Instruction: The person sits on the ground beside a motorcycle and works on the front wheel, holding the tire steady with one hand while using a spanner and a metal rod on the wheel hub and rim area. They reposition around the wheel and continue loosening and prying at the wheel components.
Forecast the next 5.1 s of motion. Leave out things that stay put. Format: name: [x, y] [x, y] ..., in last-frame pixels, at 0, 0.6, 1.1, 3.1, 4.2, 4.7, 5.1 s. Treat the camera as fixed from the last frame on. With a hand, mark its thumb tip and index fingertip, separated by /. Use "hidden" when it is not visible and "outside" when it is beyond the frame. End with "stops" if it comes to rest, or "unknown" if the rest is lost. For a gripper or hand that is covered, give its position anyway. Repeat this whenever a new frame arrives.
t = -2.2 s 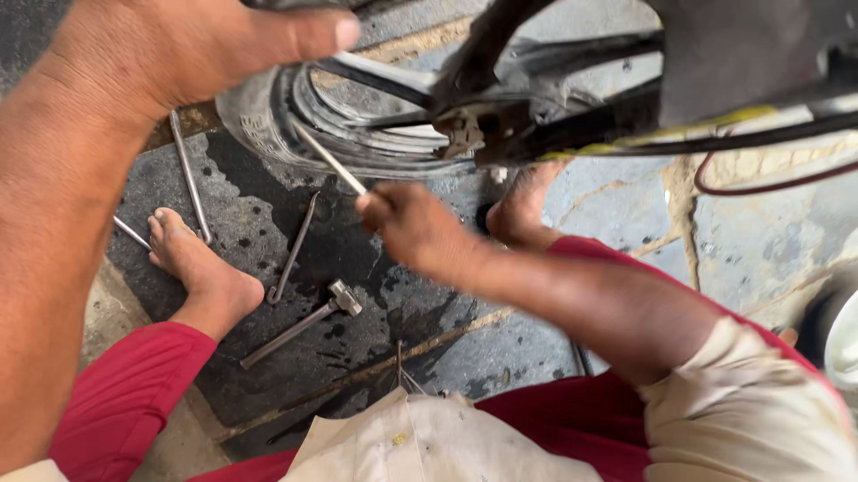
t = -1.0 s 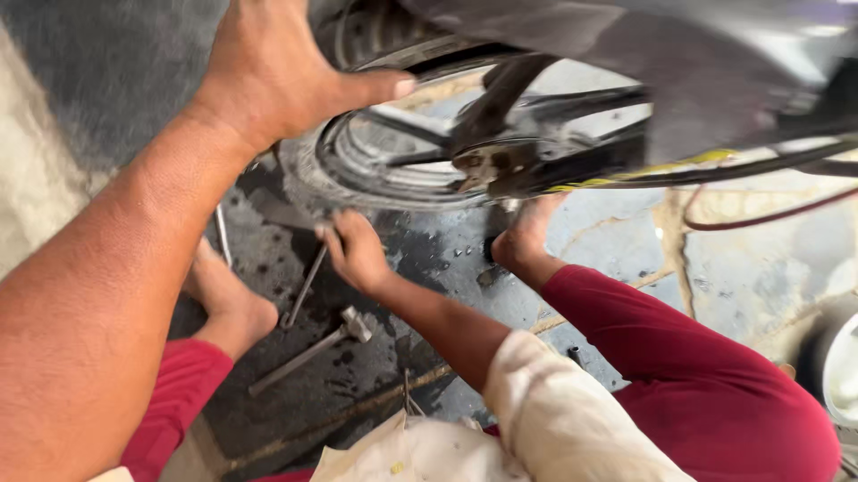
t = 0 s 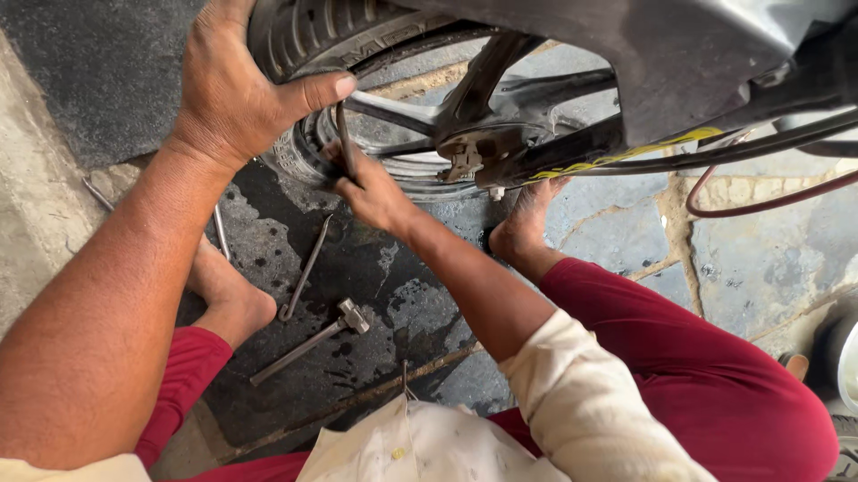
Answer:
long steel tire lever: [346, 145] [337, 160] [416, 182] [357, 281] [429, 196] [453, 211] [359, 181]
motorcycle front wheel with black tire: [456, 107] [461, 107] [455, 113] [484, 119] [449, 118] stops
left hand: [349, 95]/[295, 0] [346, 105]/outside [342, 113]/outside [393, 103]/[342, 5] [360, 126]/[306, 20] [348, 136]/[301, 24] [350, 140]/[303, 35]
right hand: [345, 184]/[330, 150] [353, 185]/[354, 166] [435, 204]/[440, 200] [374, 275]/[357, 262] [420, 205]/[433, 201] [431, 218]/[429, 231] [353, 203]/[341, 157]

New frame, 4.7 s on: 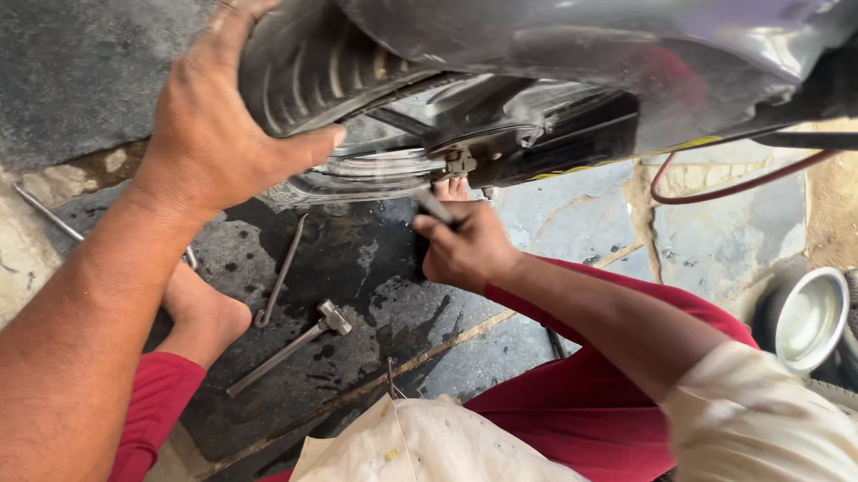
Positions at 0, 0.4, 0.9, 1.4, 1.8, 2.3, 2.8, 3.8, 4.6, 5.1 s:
long steel tire lever: [436, 208] [335, 178] [351, 173] [406, 189] [405, 191] [351, 226] [330, 227] [356, 211] [294, 230] [386, 309]
motorcycle front wheel with black tire: [436, 114] [436, 110] [437, 110] [440, 115] [436, 112] [431, 109] [424, 112] [442, 116] [445, 93] [434, 105]
left hand: [330, 134]/[277, 13] [332, 138]/[278, 24] [333, 131]/[272, 4] [325, 128]/outside [321, 132]/outside [347, 131]/[293, 13] [363, 139]/[293, 13] [343, 133]/[300, 19] [361, 134]/[299, 3] [345, 138]/outside
right hand: [414, 215]/[412, 228] [329, 201]/[315, 154] [342, 188]/[332, 162] [429, 216]/[434, 202] [436, 250]/[410, 200] [354, 238]/[363, 266] [308, 222]/[298, 247] [350, 212]/[369, 241] [280, 217]/[279, 226] [370, 158]/[383, 134]

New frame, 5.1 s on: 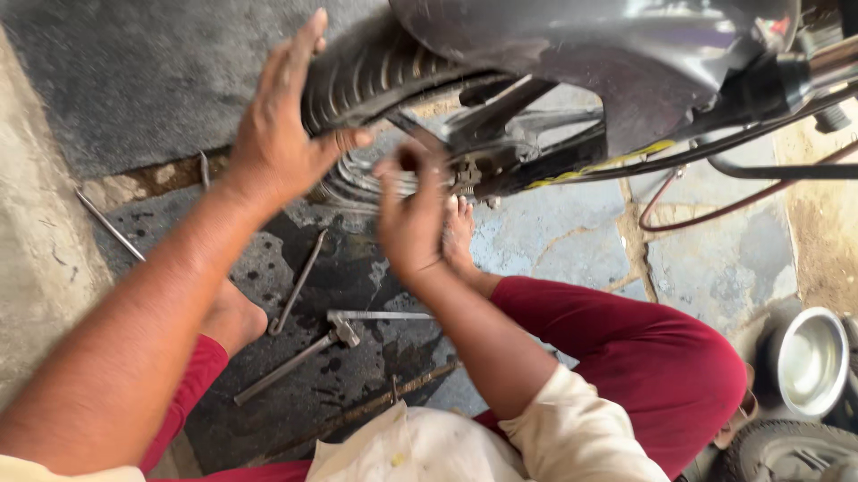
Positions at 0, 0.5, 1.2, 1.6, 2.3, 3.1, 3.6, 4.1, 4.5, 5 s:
motorcycle front wheel with black tire: [449, 127] [463, 112] [469, 119] [469, 126] [469, 127] [437, 118] [459, 121] stops
left hand: [374, 152]/[312, 20] [399, 101]/[338, 35] [452, 93]/outside [421, 106]/outside [390, 81]/[340, 13] [309, 130]/[239, 69] [356, 117]/[290, 41] [376, 86]/[339, 0] [362, 76]/outside [408, 66]/outside
right hand: [390, 176]/[402, 157] [456, 88]/[450, 41] [556, 61]/[546, 34] [539, 57]/[514, 34] [563, 133]/[570, 137] [518, 110]/[514, 115] [521, 109]/[518, 115] [514, 103]/[511, 114] [521, 102]/[516, 111] [523, 107]/[521, 115]

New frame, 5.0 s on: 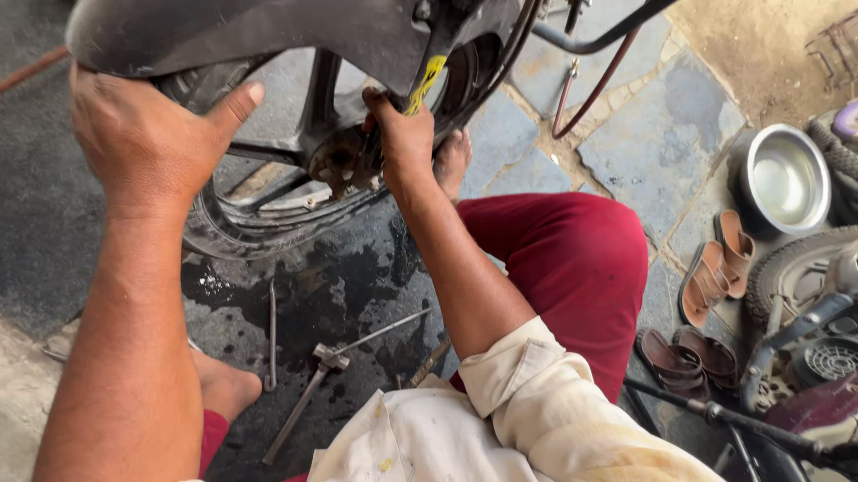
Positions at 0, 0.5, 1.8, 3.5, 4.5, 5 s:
long steel tire lever: [378, 332] [378, 332] [378, 332] [378, 332] [359, 297] [335, 226]
motorcycle front wheel with black tire: [322, 134] [320, 138] [309, 145] hidden [310, 174] [306, 159]
left hand: [239, 111]/[125, 33] [236, 96]/[124, 43] [187, 195]/[114, 152] unknown
right hand: [370, 93]/[375, 100] [376, 89]/[380, 96] [371, 102]/[374, 112] [397, 111]/[405, 107] [375, 295]/[377, 288] [348, 230]/[357, 221]

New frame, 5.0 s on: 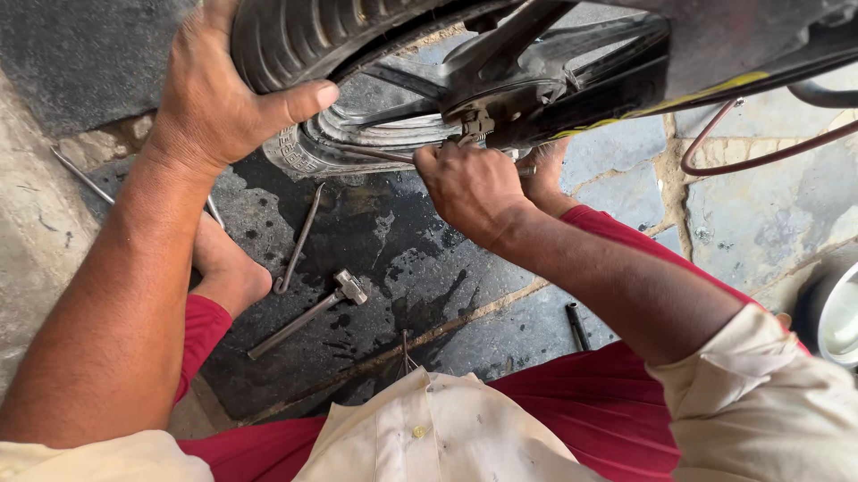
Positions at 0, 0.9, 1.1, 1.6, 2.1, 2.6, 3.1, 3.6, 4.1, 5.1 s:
long steel tire lever: [422, 162] [438, 183] [430, 182] [398, 216] [434, 195] [398, 217] [415, 203] [432, 189] [402, 214] hidden
motorcycle front wheel with black tire: [449, 80] [449, 79] [441, 88] [452, 87] [454, 80] [450, 85] [459, 85] [451, 89] [451, 84] [486, 64]
left hand: [333, 108]/outside [350, 136]/[286, 8] [349, 131]/[294, 19] [353, 139]/[299, 24] [347, 133]/[290, 18] [353, 136]/[301, 39] [380, 162]/[326, 65] [360, 154]/[308, 30] [371, 155]/[324, 57] [434, 151]/[378, 19]
right hand: [433, 172]/[445, 166] [452, 191]/[461, 186] [438, 193]/[447, 190] [406, 227]/[416, 242] [437, 199]/[451, 203] [404, 227]/[418, 244] [334, 219]/[335, 219] [440, 195]/[453, 192] [402, 216]/[418, 233] [309, 199]/[308, 200]

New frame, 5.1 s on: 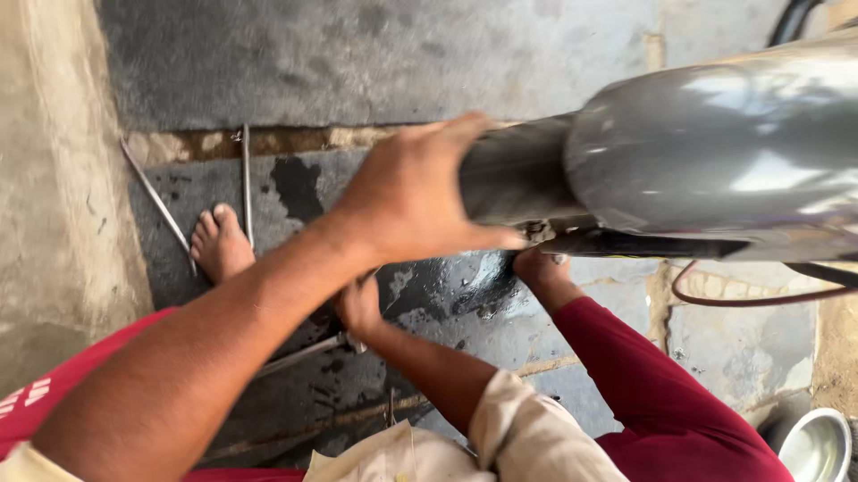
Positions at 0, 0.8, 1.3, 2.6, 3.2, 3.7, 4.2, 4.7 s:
long steel tire lever: hidden [432, 233] [469, 266] [339, 313] [462, 263] [482, 253] [432, 289] [414, 312]
motorcycle front wheel with black tire: [570, 181] [545, 172] [530, 180] [541, 198] [543, 182] [538, 184] [551, 188] [559, 184]
left hand: [505, 237]/[487, 124] [459, 203]/[444, 106] [435, 205]/[424, 96] [464, 239]/[452, 140] [456, 224]/[442, 122] [455, 224]/[457, 134] [463, 232]/[458, 143] [472, 234]/[466, 147]
right hand: [345, 242]/[342, 242] [396, 238]/[395, 214] [484, 286]/[487, 281] [334, 303]/[321, 328] [470, 279]/[473, 277] [467, 263]/[477, 253] [427, 287]/[438, 315] [407, 297]/[403, 326]

